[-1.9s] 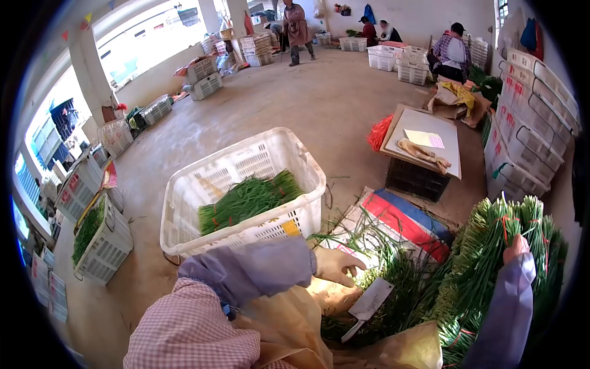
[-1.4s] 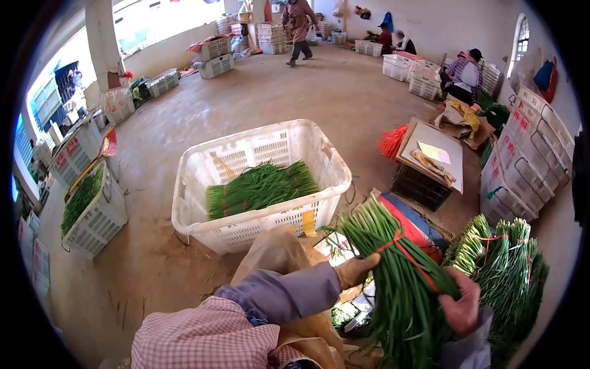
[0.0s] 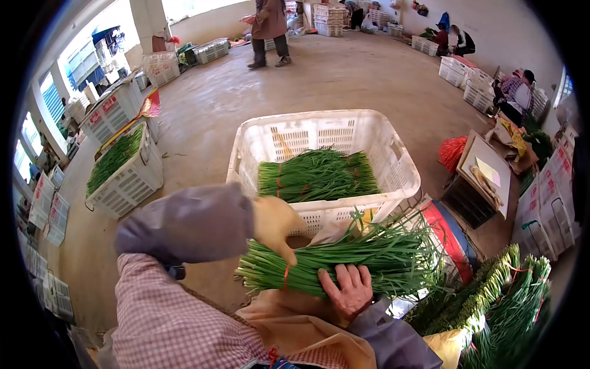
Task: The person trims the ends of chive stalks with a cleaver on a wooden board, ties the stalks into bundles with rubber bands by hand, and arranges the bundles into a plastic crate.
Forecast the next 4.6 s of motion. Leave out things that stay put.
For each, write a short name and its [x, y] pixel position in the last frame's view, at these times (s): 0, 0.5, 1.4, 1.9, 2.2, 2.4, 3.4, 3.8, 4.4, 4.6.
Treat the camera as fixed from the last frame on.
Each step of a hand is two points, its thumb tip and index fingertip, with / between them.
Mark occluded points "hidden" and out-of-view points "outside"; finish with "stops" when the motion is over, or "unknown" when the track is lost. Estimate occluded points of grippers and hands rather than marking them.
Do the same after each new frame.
thick chive bundle with red band: [332, 265] [357, 260] [355, 265] [362, 270] [365, 265] [362, 265] [345, 293] [326, 294] [324, 294] [332, 298]
left hand: [286, 261]/[301, 228] [345, 282]/[356, 229] [354, 250]/[351, 226] [359, 253]/[358, 229] [355, 254]/[357, 234] [355, 255]/[360, 234] [354, 284]/[361, 221] [217, 129]/[219, 114] [290, 273]/[300, 245] [279, 312]/[294, 280]
right hand: [331, 289]/[323, 271] [376, 283]/[374, 263] [421, 283]/[425, 269] [446, 289]/[453, 279] [362, 276]/[372, 261] [395, 269]/[402, 264] [348, 316]/[353, 290] [371, 296]/[356, 281] [358, 310]/[359, 281] [367, 300]/[359, 280]

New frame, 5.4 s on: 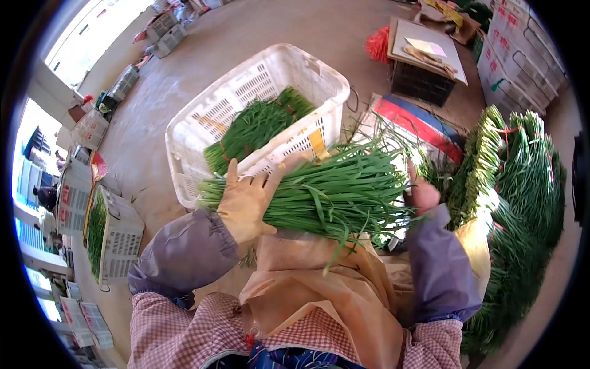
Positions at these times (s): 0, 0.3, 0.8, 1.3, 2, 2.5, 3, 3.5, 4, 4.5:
thick chive bundle with red band: [309, 196] [310, 196] [308, 201] [308, 203] [315, 207] [320, 207] [330, 209] [319, 206] [318, 216] [341, 200]
left hand: [272, 230]/[278, 164] [279, 226]/[282, 165] [285, 222]/[293, 171] [291, 211]/[302, 173] [295, 212]/[309, 180] [299, 209]/[313, 179] [301, 228]/[311, 175] [303, 219]/[314, 184] [305, 219]/[315, 194] [305, 264]/[313, 239]
right hand: [403, 190]/[407, 163] [431, 184]/[429, 178] [334, 199]/[342, 206] [329, 210]/[337, 207] [357, 202]/[360, 205] [368, 208]/[371, 221] [378, 258]/[382, 258] [416, 243]/[409, 257] [322, 252]/[327, 197] [343, 232]/[352, 200]

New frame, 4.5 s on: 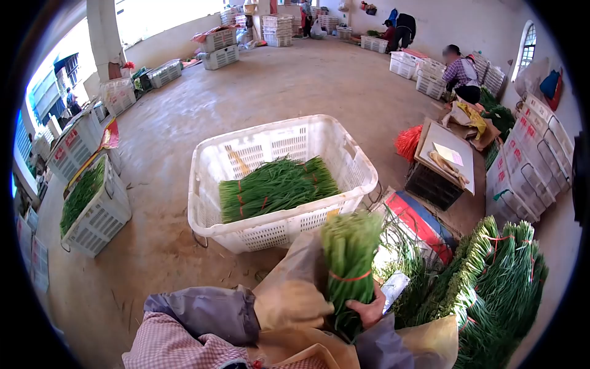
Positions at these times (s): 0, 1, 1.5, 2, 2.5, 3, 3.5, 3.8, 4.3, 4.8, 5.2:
thick chive bundle with red band: [350, 277] [390, 256] [361, 263] [342, 263] [329, 264] [326, 264] [328, 261] [331, 262] [332, 264] [384, 252] [386, 272]
steel cleaver: [394, 288] [394, 288] [389, 292] [392, 286] [378, 280] [374, 277] [376, 267] [371, 271] [390, 280] [410, 274] [387, 281]
left hand: [319, 322]/[333, 304] [381, 278]/[394, 236] [357, 274]/[367, 252] [353, 285]/[364, 257] [350, 286]/[359, 261] [351, 284]/[357, 266] [353, 283]/[357, 266] [353, 285]/[359, 267] [343, 284]/[349, 259] [392, 263]/[387, 238] [385, 277]/[389, 243]
right hand: [345, 303]/[359, 279] [453, 233]/[444, 218] [380, 308]/[390, 303] [383, 301]/[386, 298] [374, 299]/[376, 301] [370, 295]/[372, 298] [367, 286]/[368, 291] [360, 292]/[363, 295] [374, 296]/[375, 297] [379, 275]/[402, 263] [377, 292]/[391, 269]

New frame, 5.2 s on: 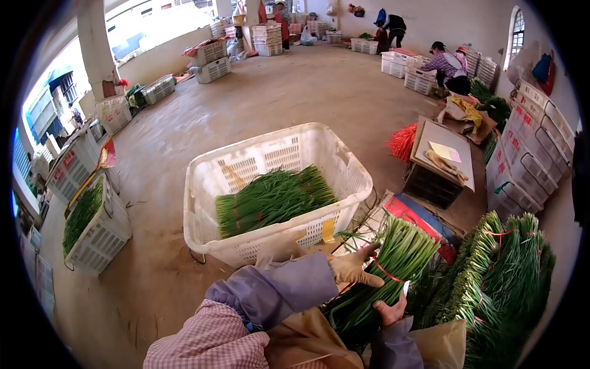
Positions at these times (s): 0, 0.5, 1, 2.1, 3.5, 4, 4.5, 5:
thick chive bundle with red band: [383, 281] [371, 265] [328, 248] [361, 266] [369, 260] [372, 273] [366, 282] [375, 284]
left hand: [380, 288]/[385, 251] [357, 270]/[369, 242] [321, 242]/[340, 223] [372, 279]/[373, 240] [372, 281]/[366, 243] [375, 290]/[377, 254] [375, 297]/[379, 266] [377, 304]/[385, 266]
right hand: [373, 303]/[388, 278] [372, 302]/[382, 283] [367, 332]/[370, 325] [383, 258]/[389, 246] [419, 276]/[420, 273] [388, 252]/[388, 251] [382, 269]/[378, 267] [428, 251]/[429, 244]

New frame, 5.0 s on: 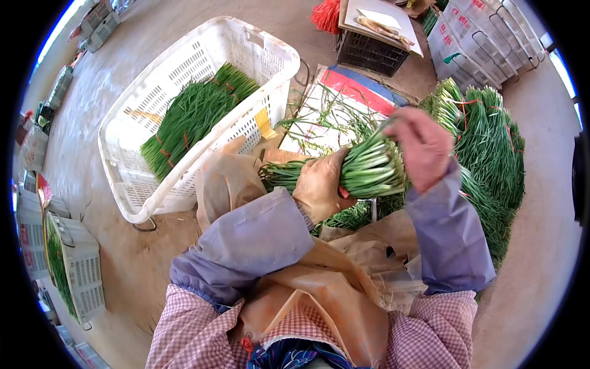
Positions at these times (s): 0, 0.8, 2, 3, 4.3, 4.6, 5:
thick chive bundle with red band: [341, 175] [352, 169] [322, 123] [176, 107] [197, 168] [203, 158] [212, 160]
left hand: [352, 199]/[346, 149] [356, 201]/[344, 150] [181, 108]/[181, 94] [182, 177]/[184, 159] [178, 162]/[174, 145] [198, 185]/[196, 154] [209, 186]/[207, 163]
right hand: [404, 120]/[402, 111] [377, 131]/[385, 127] [324, 142]/[343, 116] [191, 99]/[175, 94] [205, 161]/[196, 157] [213, 88]/[210, 81] [233, 93]/[230, 89]

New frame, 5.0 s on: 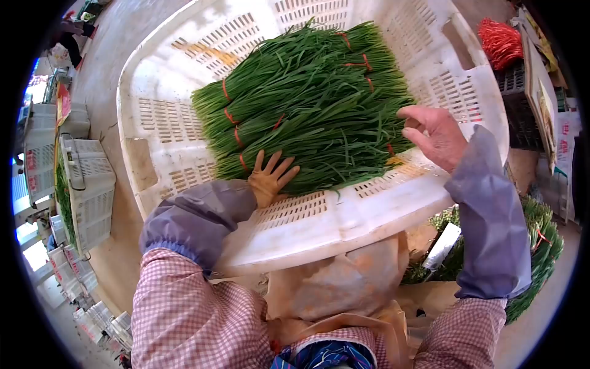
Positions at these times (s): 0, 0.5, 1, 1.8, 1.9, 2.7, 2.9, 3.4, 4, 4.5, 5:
chive bundle with long red tie: hidden hidden hidden [536, 271] [536, 270] [533, 308] [524, 316] [466, 349] [452, 364] outside outside
left hand: [288, 199]/[298, 169] [324, 179]/[336, 154] [333, 158]/[335, 140] [438, 331]/[448, 316] [439, 328]/[450, 312] [483, 329]/[497, 309] [506, 332]/[510, 303] [482, 365]/[517, 312] outside outside/[305, 366] outside
right hand: [408, 130]/[404, 112] [484, 116]/[482, 100] [452, 342]/[457, 336] [531, 280]/[538, 278] [533, 281]/[540, 280] unknown

